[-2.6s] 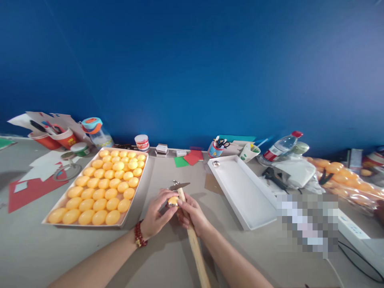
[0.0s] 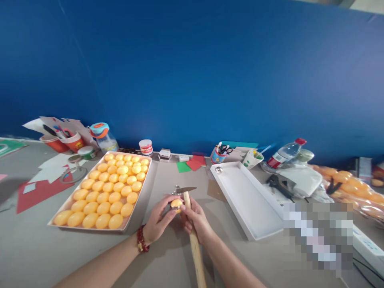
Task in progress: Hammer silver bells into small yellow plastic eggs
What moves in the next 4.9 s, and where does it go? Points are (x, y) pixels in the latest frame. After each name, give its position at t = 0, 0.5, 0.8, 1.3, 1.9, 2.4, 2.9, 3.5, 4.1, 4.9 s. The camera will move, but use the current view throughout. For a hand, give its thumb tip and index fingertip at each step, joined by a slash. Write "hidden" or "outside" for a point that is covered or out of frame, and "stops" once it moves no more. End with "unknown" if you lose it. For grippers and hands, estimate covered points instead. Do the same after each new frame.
wooden-handled hammer: (194, 239) (200, 230) (200, 231) (178, 191) (178, 191) (198, 229) (196, 231) (197, 232) (198, 232) (201, 235)
small yellow plastic egg: (176, 205) (162, 194) (163, 198) (164, 201) (165, 201) (169, 207) stops
left hand: (176, 211)/(181, 199) (162, 194)/(164, 189) (165, 194)/(168, 195) (167, 196)/(170, 198) (168, 196)/(170, 199) (177, 205)/(176, 209) (177, 207)/(176, 213) (177, 209)/(177, 211) (179, 211)/(177, 203) (179, 211)/(174, 202)
right hand: (182, 204)/(180, 200) (187, 198)/(188, 192) (185, 204)/(186, 194) (184, 206)/(178, 195) (183, 205)/(178, 197) (178, 200)/(181, 195) (179, 204)/(182, 199) (179, 206)/(180, 206) (180, 208)/(181, 207) (181, 210)/(182, 209)

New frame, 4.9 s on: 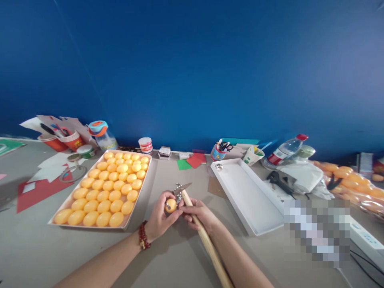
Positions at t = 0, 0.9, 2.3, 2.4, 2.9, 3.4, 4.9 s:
small yellow plastic egg: (170, 206) (172, 201) stops
left hand: (179, 209)/(174, 200) (176, 203)/(174, 195) (177, 205)/(176, 194) (176, 204)/(175, 195) (174, 203)/(174, 194) (176, 205)/(177, 192) (178, 207)/(179, 195)

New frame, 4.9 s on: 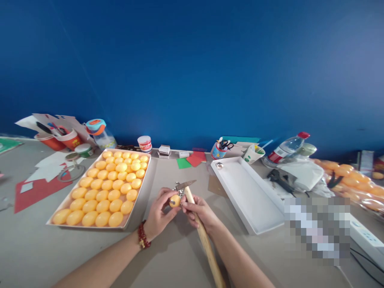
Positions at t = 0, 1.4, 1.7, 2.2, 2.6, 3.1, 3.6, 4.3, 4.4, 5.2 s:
left hand: (178, 206)/(179, 194) (173, 200)/(177, 192) (174, 201)/(179, 197) (176, 205)/(178, 195) (177, 206)/(179, 194) (177, 206)/(180, 195) (174, 202)/(175, 194) (175, 203)/(178, 195) (175, 203)/(178, 193) (176, 206)/(180, 193)

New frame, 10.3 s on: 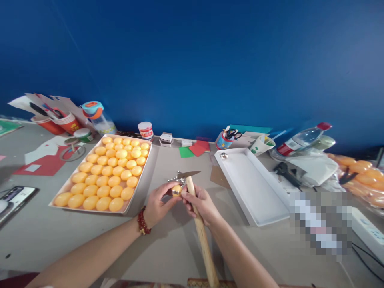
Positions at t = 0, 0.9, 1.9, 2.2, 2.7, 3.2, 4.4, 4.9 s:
wooden-handled hammer: (200, 224) (199, 224) (198, 224) (198, 224) (198, 224) (194, 227) (202, 221) (197, 197)
left hand: (178, 197)/(178, 185) (179, 197)/(178, 184) (178, 196)/(178, 184) (178, 196)/(178, 185) (178, 197)/(179, 185) (178, 195)/(178, 184) (177, 192)/(177, 181) (174, 189)/(174, 179)
right hand: (182, 191)/(184, 193) (181, 191)/(184, 192) (181, 190)/(184, 192) (181, 190)/(184, 192) (181, 190)/(184, 192) (182, 189)/(184, 192) (190, 187)/(187, 190) (191, 196)/(187, 196)

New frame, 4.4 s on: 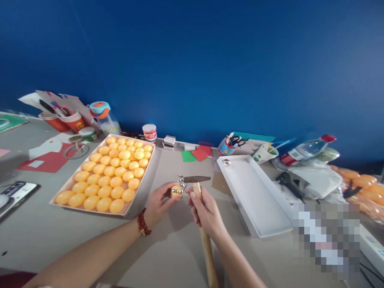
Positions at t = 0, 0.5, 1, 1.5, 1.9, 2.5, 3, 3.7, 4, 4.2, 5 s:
wooden-handled hammer: (204, 229) (199, 204) (195, 203) (195, 203) (197, 203) (198, 200) (203, 235) (200, 236) stops
small yellow plastic egg: (176, 191) (175, 190) (174, 190) (176, 190) (174, 189) (174, 189) (179, 199) stops
left hand: (178, 197)/(179, 185) (176, 194)/(176, 184) (177, 195)/(177, 184) (178, 194)/(178, 184) (177, 193)/(177, 183) (177, 194)/(177, 183) (180, 209)/(183, 192) (181, 210)/(185, 194) (181, 209)/(185, 194) (182, 211)/(185, 194) (181, 207)/(184, 192)
right hand: (193, 193)/(189, 195) (193, 202)/(188, 201) (192, 202)/(188, 201) (192, 202)/(189, 203) (192, 202)/(189, 204) (193, 200)/(193, 205) (183, 201)/(185, 193) (185, 199)/(183, 195) (183, 202)/(183, 194) (182, 202)/(183, 191) (185, 197)/(184, 195)

